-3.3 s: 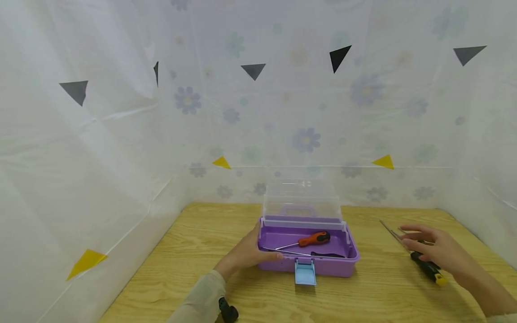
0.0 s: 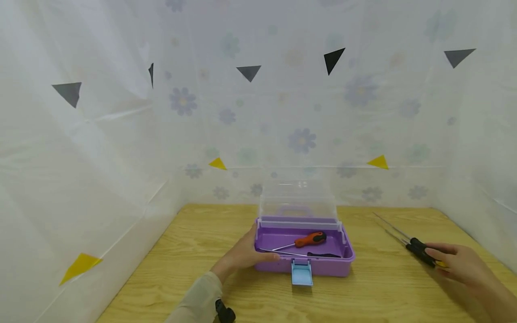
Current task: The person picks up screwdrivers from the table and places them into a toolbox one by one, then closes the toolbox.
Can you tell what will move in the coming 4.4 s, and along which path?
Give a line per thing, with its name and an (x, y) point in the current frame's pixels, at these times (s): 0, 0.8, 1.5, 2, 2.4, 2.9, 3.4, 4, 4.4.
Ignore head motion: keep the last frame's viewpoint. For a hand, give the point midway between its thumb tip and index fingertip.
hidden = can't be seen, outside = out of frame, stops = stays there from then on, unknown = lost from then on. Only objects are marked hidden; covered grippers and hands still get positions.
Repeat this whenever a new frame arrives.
long black screwdriver with yellow cap: (416, 244) (416, 237) (413, 233) (403, 227) (396, 222) (380, 218) (367, 217) (354, 220) (348, 224)
right hand: (424, 249) (432, 242) (432, 239) (422, 231) (416, 224) (399, 221) (384, 219) (370, 220) (363, 222)

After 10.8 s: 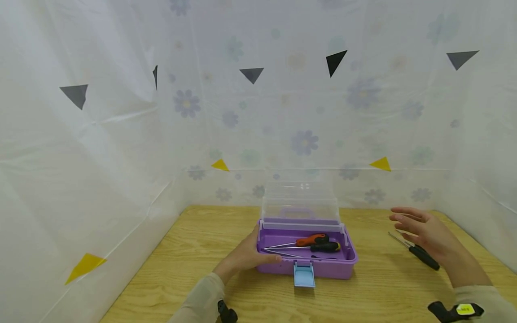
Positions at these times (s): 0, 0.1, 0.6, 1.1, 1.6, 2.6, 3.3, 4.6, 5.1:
short black screwdriver: (414, 250) (414, 250) (414, 250) (414, 250) (414, 250) (414, 250) (414, 250) hidden (414, 232)
right hand: (398, 213) (400, 214) (404, 219) (404, 229) (413, 238) (419, 256) (419, 256) unknown

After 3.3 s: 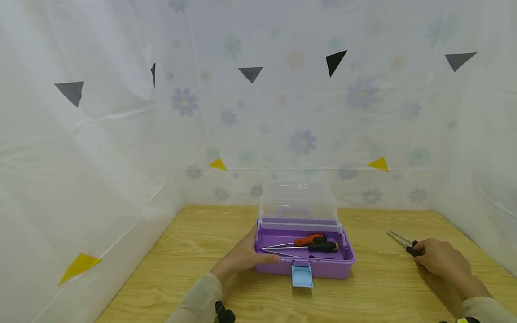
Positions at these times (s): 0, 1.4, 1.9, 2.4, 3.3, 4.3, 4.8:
short black screwdriver: (411, 250) hidden (411, 233) (410, 230) (396, 223) (379, 219) (368, 216)

